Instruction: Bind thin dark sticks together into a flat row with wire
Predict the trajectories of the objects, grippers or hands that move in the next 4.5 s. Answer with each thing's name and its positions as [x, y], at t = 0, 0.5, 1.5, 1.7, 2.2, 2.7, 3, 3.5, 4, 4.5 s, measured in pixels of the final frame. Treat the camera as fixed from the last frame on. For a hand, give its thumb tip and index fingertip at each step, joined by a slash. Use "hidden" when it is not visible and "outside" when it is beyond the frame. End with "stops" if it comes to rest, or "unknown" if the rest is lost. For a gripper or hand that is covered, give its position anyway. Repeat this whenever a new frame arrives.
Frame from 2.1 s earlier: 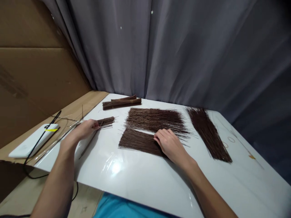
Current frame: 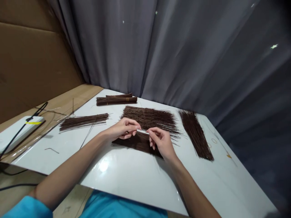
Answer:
thin dark stick: [138, 128] [142, 133] [143, 134] [142, 134] [143, 142] [143, 143] stops
left hand: [141, 128]/[140, 130] [143, 132]/[142, 135] [143, 132]/[142, 134] [143, 131]/[142, 133] [142, 130]/[140, 133] [143, 132]/[141, 135] stops
right hand: [149, 131]/[148, 133] [144, 136]/[143, 136] [143, 135]/[142, 136] [143, 136]/[142, 136] [141, 137]/[140, 137] stops

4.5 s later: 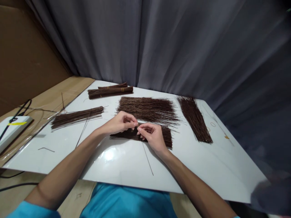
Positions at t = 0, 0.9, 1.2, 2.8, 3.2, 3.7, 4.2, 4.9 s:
thin dark stick: [140, 135] [138, 127] [138, 130] [142, 126] [138, 131] [140, 123] [141, 122] [142, 123]
left hand: [139, 125]/[138, 127] [137, 128]/[131, 134] [137, 136]/[133, 140] unknown
right hand: [138, 128]/[138, 129] [142, 128]/[140, 130] [141, 127]/[140, 130] [145, 125]/[146, 130] [139, 128]/[140, 134] [142, 123]/[141, 130] [144, 125]/[140, 124] [145, 126]/[141, 128]

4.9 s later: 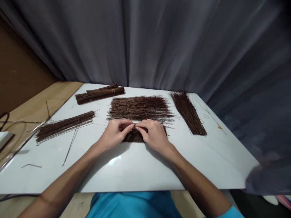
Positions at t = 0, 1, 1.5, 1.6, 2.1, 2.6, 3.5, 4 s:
left hand: [134, 125]/[135, 127] [132, 126]/[135, 128] [133, 127]/[134, 131] [133, 128]/[134, 132] [135, 129]/[135, 136] [136, 129]/[135, 135] [137, 132]/[132, 139] [134, 131]/[131, 139]
right hand: [138, 127]/[134, 129] [140, 123]/[147, 125] [141, 124]/[150, 126] [141, 124]/[150, 126] [140, 125]/[148, 127] [140, 127]/[145, 127] [137, 129]/[133, 129] [134, 130]/[134, 133]

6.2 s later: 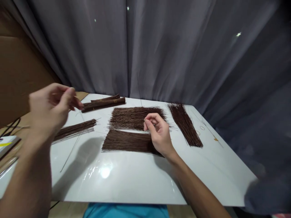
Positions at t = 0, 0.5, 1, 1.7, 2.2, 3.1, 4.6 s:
thin dark stick: [75, 97] [129, 126] [134, 140] [133, 142] [132, 142] [128, 136] [132, 138]
thin binding wire: [141, 99] [128, 130] hidden hidden hidden hidden hidden
left hand: [82, 91]/[83, 95] [129, 123]/[129, 127] [131, 131]/[132, 134] [131, 133]/[131, 137] [131, 133]/[131, 138] [127, 137]/[128, 142] [130, 137]/[132, 140]
right hand: [146, 120]/[144, 120] [132, 134]/[128, 131] [131, 136]/[129, 134] [130, 138]/[129, 137] [130, 138]/[129, 138] [131, 138]/[131, 142] [136, 138]/[133, 143]

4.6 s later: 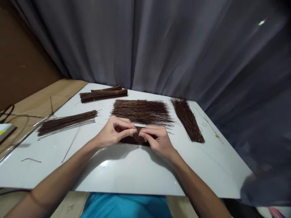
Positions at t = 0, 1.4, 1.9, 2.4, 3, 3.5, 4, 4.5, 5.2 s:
thin dark stick: [138, 131] [137, 129] [138, 128] [140, 126] [139, 126] [141, 128] [140, 130] [137, 129] [135, 130]
left hand: [136, 131]/[137, 134] [137, 129]/[135, 136] [137, 128]/[136, 134] [138, 126]/[138, 124] [134, 128]/[141, 129] [140, 129]/[141, 134] [140, 131]/[140, 137] [135, 129]/[136, 137] [135, 130]/[135, 135]
right hand: [142, 132]/[138, 137] [142, 132]/[139, 133] [142, 130]/[143, 132] [142, 128]/[141, 130] [141, 126]/[143, 128] [142, 128]/[146, 129] [141, 129]/[144, 131] [139, 127]/[146, 130] [139, 132]/[134, 133]

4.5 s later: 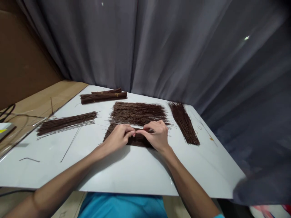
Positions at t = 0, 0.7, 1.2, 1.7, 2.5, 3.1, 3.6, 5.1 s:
left hand: [134, 131]/[134, 138] [134, 131]/[133, 137] [130, 127]/[125, 134] [132, 129]/[127, 136] [132, 130]/[127, 136] [130, 133]/[129, 137] [131, 131]/[130, 134] [132, 132]/[131, 137]
right hand: [138, 128]/[145, 131] [137, 134]/[133, 134] [138, 132]/[135, 132] [136, 133]/[133, 134] [136, 132]/[136, 137] [138, 132]/[137, 138] [137, 132]/[135, 133] [138, 132]/[138, 136]

